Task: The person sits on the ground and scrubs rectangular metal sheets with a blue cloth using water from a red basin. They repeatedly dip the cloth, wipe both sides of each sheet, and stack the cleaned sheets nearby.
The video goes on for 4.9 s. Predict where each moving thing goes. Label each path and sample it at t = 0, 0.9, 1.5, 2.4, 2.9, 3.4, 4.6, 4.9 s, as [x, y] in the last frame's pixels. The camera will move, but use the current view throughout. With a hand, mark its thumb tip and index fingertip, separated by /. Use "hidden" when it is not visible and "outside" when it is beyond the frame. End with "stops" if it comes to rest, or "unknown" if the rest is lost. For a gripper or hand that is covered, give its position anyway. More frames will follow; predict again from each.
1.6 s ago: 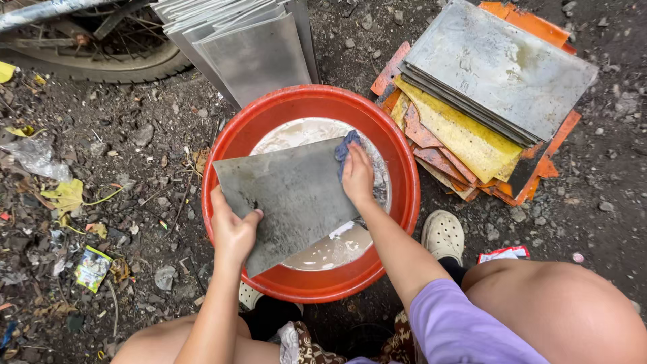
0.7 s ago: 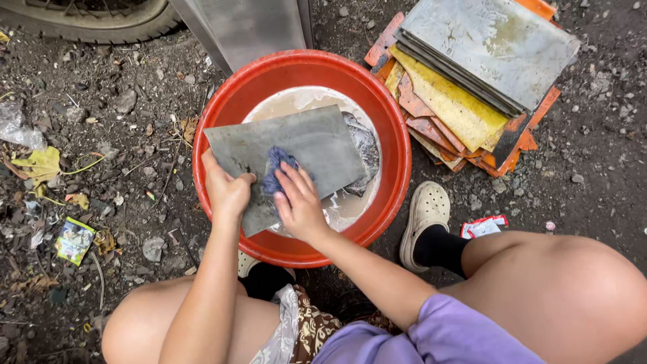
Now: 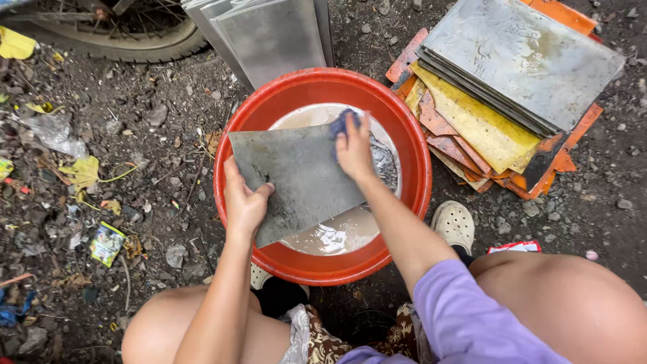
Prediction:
gray rectangular metal sheet: [298, 180] [307, 177] [303, 175] [288, 179] [289, 185] [287, 190] [325, 177] [338, 187]
blue cloth: [344, 124] [317, 120] [349, 229] [347, 241] [303, 163] [296, 123] [327, 89] [273, 109]
left hand: [271, 185]/[241, 148] [273, 184]/[242, 151] [267, 180]/[242, 150] [244, 186]/[224, 160] [229, 179]/[234, 168] [250, 183]/[229, 164] [259, 188]/[249, 177] [322, 136]/[316, 124]
right hand: [338, 130]/[346, 108] [322, 133]/[315, 121] [355, 235]/[354, 230] [344, 250]/[334, 244] [314, 180]/[306, 162] [314, 130]/[313, 112] [322, 85]/[339, 63] [265, 100]/[282, 68]

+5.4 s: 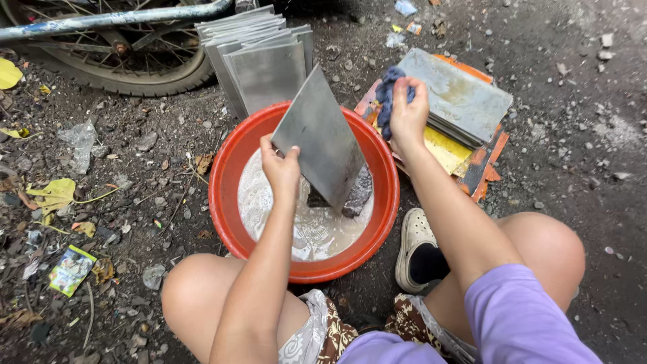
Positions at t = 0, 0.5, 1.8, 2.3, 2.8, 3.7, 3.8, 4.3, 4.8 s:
gray rectangular metal sheet: [321, 140] [329, 169] [286, 181] [282, 184] [288, 181] [285, 180] [282, 177] [292, 175] [289, 175]
blue cloth: [389, 97] [287, 163] [292, 161] [331, 168] [329, 163] [338, 188] [334, 174] [295, 144] [284, 153]
left hand: [298, 144]/[285, 134] [282, 172]/[280, 172] [262, 188]/[236, 177] [260, 197]/[223, 175] [269, 189]/[231, 162] [264, 189]/[227, 163] [264, 188]/[227, 162] [272, 182]/[236, 153] [271, 180]/[235, 151]
right hand: [402, 78]/[401, 83] [297, 163]/[298, 153] [293, 175]/[292, 165] [332, 176]/[333, 166] [331, 167]/[331, 157] [337, 192]/[336, 184] [340, 182]/[338, 175] [298, 151]/[296, 146] [291, 163]/[290, 152]

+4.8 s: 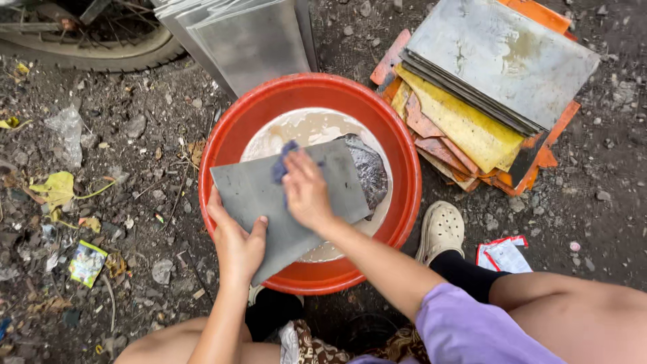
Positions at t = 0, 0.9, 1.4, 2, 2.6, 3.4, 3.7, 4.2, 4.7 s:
gray rectangular metal sheet: [286, 205] [299, 207] [339, 222] [294, 209] [282, 218] [280, 219] [275, 216] [282, 214] [276, 215]
blue cloth: [284, 162] [371, 221] [390, 215] [364, 252] [274, 194] [320, 152] [314, 145] [365, 214] [287, 225]
left hand: [263, 213]/[214, 181] [249, 196]/[240, 181] [298, 270]/[307, 266] [240, 214]/[213, 191] [252, 218]/[226, 197] [252, 222]/[221, 202] [244, 220]/[216, 203] [243, 222]/[219, 203] [238, 218]/[217, 202]
right hand: [293, 176]/[291, 159] [375, 209]/[372, 203] [391, 183]/[372, 180] [359, 217]/[355, 230] [280, 216]/[277, 192] [322, 161]/[316, 150] [315, 153]/[311, 139] [364, 226]/[363, 212] [296, 239]/[292, 226]

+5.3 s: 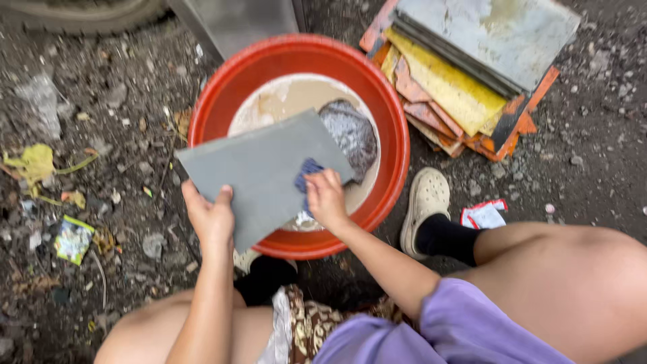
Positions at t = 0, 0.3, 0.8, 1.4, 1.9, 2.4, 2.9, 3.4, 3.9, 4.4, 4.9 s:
gray rectangular metal sheet: [265, 174] [266, 173] [265, 173] [259, 170] [224, 151] [249, 156] [251, 154] [268, 144] [264, 155] [296, 138] [269, 171]
blue cloth: [307, 175] [331, 143] [249, 110] [350, 184] [346, 197] [341, 212] [283, 129] [238, 113] [311, 72] [382, 98] [374, 137]
left hand: [227, 187]/[202, 172] [232, 177]/[200, 161] [232, 181]/[202, 171] [216, 169]/[195, 155] [184, 166]/[163, 157] [201, 160]/[183, 147] [207, 159]/[191, 148] [221, 154]/[199, 142] [223, 174]/[204, 164] [214, 167]/[204, 163] [179, 178]/[176, 154]
right hand: [312, 184]/[309, 179] [336, 139]/[335, 135] [256, 122]/[249, 116] [355, 202]/[348, 190] [339, 205]/[312, 195] [341, 209]/[326, 207] [283, 150]/[284, 125] [245, 143]/[238, 117] [319, 59]/[323, 65] [405, 75]/[384, 83] [379, 107]/[366, 118]

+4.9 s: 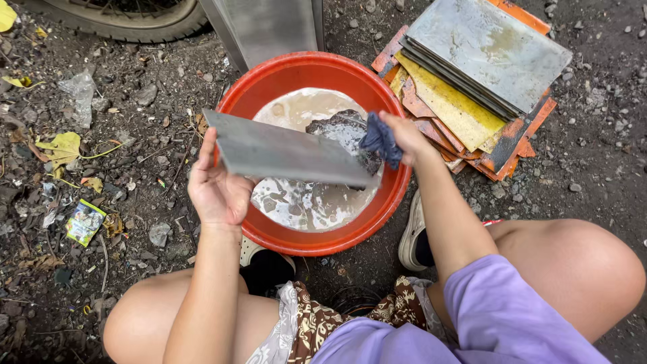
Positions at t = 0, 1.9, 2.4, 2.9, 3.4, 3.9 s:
gray rectangular metal sheet: [288, 152] [302, 138] [299, 138] [294, 157] [254, 83] outside
blue cloth: [380, 140] [341, 113] [323, 105] [358, 175] [370, 157] [370, 157]
left hand: [212, 149]/[212, 128] [260, 158]/[242, 139] [265, 161]/[244, 140] [250, 167]/[241, 156] [230, 65]/[227, 56] outside
right hand: [385, 112]/[373, 123] [334, 114]/[332, 100] [326, 112]/[321, 97] [362, 183]/[358, 164] [377, 136]/[374, 123] [327, 49]/outside

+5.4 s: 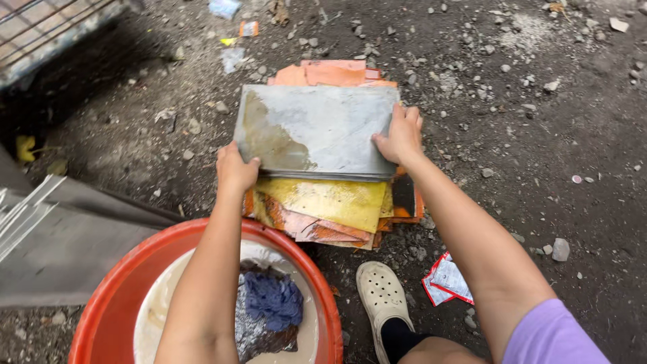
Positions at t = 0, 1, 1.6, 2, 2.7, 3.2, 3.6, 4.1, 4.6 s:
blue cloth: [273, 299] [273, 299] [273, 299] [273, 299] [273, 299] [257, 308] [251, 344] outside hidden
brown-stained rectangular metal sheet: [317, 129] [292, 165] [289, 163] [298, 166] [245, 232] outside outside outside outside
left hand: [255, 159]/[234, 143] [232, 203]/[220, 212] [234, 210]/[222, 214] [239, 215]/[239, 220] [172, 289]/[177, 283] outside outside outside outside
right hand: [374, 138]/[395, 108] [345, 157]/[350, 137] [340, 138]/[361, 124] [344, 126]/[363, 124] [291, 186]/[303, 180] [280, 330]/[231, 319] [252, 363]/[232, 356] outside outside/[268, 363]

